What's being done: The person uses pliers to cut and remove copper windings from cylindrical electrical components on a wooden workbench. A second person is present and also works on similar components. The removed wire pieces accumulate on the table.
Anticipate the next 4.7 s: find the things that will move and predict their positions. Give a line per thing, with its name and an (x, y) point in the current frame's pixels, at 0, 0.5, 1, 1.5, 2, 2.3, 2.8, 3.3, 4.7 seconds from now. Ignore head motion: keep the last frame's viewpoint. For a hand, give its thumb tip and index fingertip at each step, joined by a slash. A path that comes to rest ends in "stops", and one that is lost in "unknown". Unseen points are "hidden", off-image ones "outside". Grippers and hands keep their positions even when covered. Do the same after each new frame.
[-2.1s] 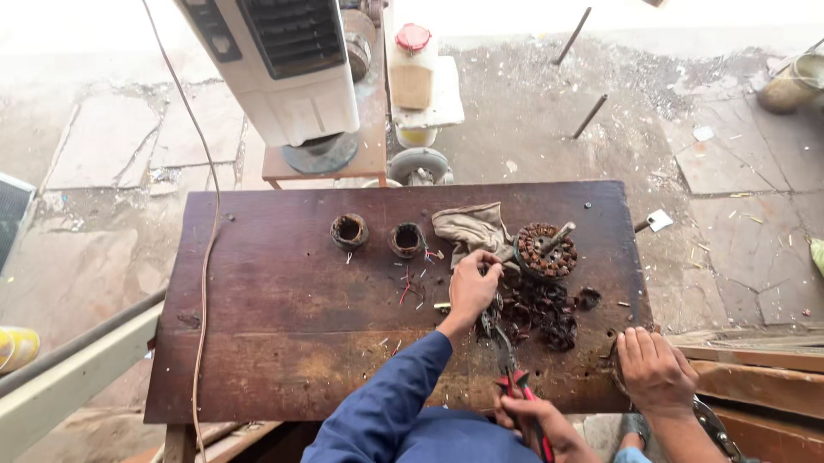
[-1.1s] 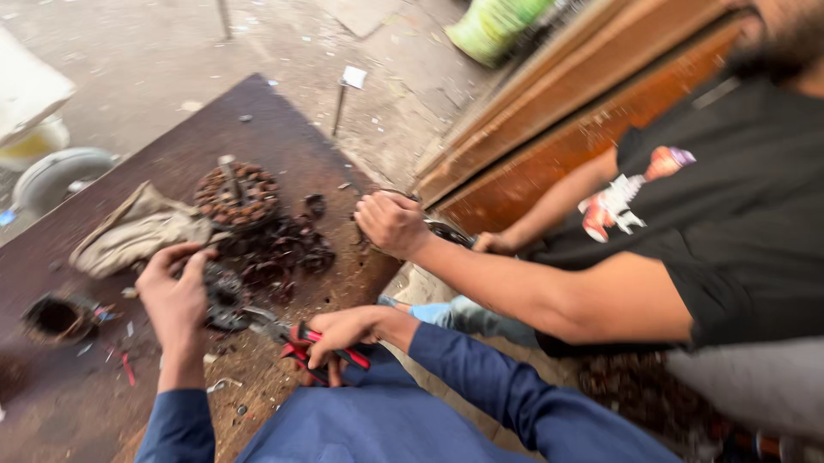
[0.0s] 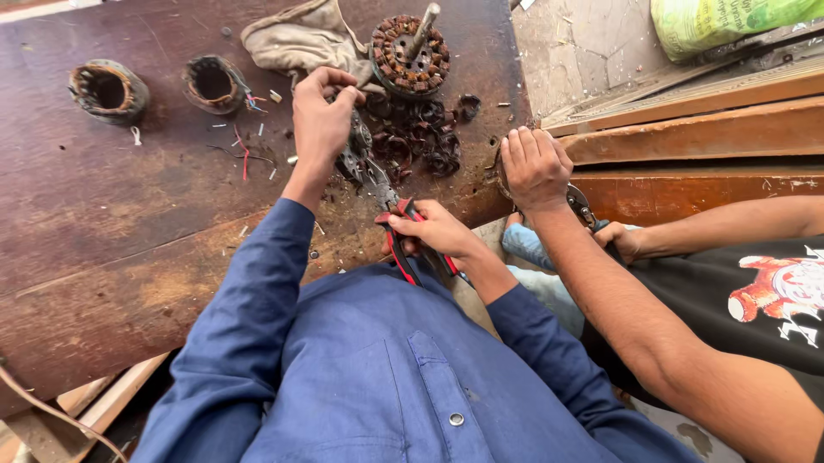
red and black handled pliers: (394, 208) (388, 214) (398, 204) (448, 204) (399, 214) (415, 199) (398, 211) (387, 210) (401, 211)
grey slotted disc stator with shaft: (357, 148) (353, 144) (350, 132) (349, 132) (349, 139) (354, 143) (352, 143) (349, 141) (350, 135)
left hand: (350, 89)/(352, 84) (346, 85)/(352, 80) (340, 79)/(343, 71) (343, 83)/(337, 72) (338, 70)/(334, 71) (348, 87)/(335, 78) (352, 92)/(343, 81) (352, 88)/(343, 79) (327, 96)/(335, 84)
right hand: (391, 218)/(378, 219) (383, 239)/(372, 226) (390, 225)/(379, 202) (430, 233)/(414, 206) (394, 238)/(385, 216) (401, 231)/(394, 201) (406, 239)/(380, 218) (385, 214)/(371, 216) (398, 228)/(392, 193)

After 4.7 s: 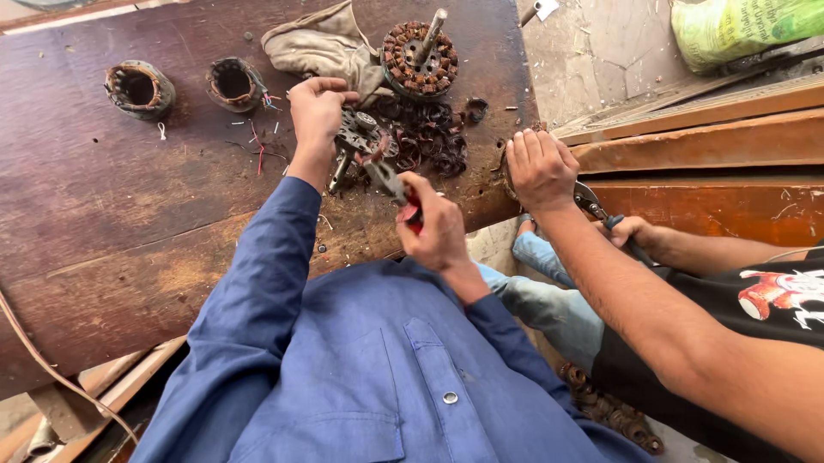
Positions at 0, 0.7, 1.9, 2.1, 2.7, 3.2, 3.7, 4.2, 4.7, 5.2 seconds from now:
red and black handled pliers: (404, 202) (397, 220) (395, 211) (391, 206) (407, 186) (407, 179) (412, 201) (392, 193) (397, 194) (404, 193)
left hand: (339, 95)/(346, 84) (367, 84)/(364, 79) (356, 92)/(355, 88) (356, 91)/(357, 88) (349, 85)/(347, 81) (344, 72)/(347, 70) (350, 84)/(351, 77) (357, 87)/(355, 82) stops
right hand: (401, 219)/(396, 185) (397, 244)/(383, 225) (393, 213)/(373, 217) (376, 214)/(368, 213) (415, 197)/(413, 185) (389, 186)/(382, 179) (397, 225)/(397, 204) (387, 219)/(382, 203) (393, 218)/(392, 195) (403, 223)/(391, 201)

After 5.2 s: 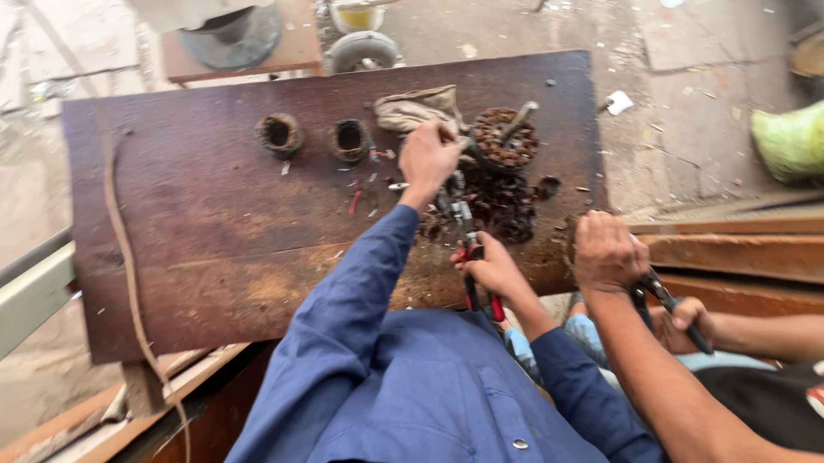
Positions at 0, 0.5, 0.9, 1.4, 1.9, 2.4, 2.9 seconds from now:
red and black handled pliers: (471, 240) (468, 245) (470, 250) (471, 258) (465, 257) (468, 262) (475, 257)
grey slotted disc stator with shaft: (449, 190) (451, 192) (441, 196) (444, 200) (442, 200) (449, 203) (433, 199)
left hand: (452, 143)/(451, 138) (459, 142)/(452, 140) (447, 149)/(448, 150) (457, 158)/(448, 158) (451, 154)/(445, 154) (451, 155)/(446, 155) (446, 150)/(438, 153)
right hand: (465, 267)/(458, 246) (465, 266)/(454, 249) (472, 275)/(458, 258) (474, 274)/(459, 265) (451, 264)/(448, 263) (475, 277)/(446, 278) (481, 285)/(487, 274)

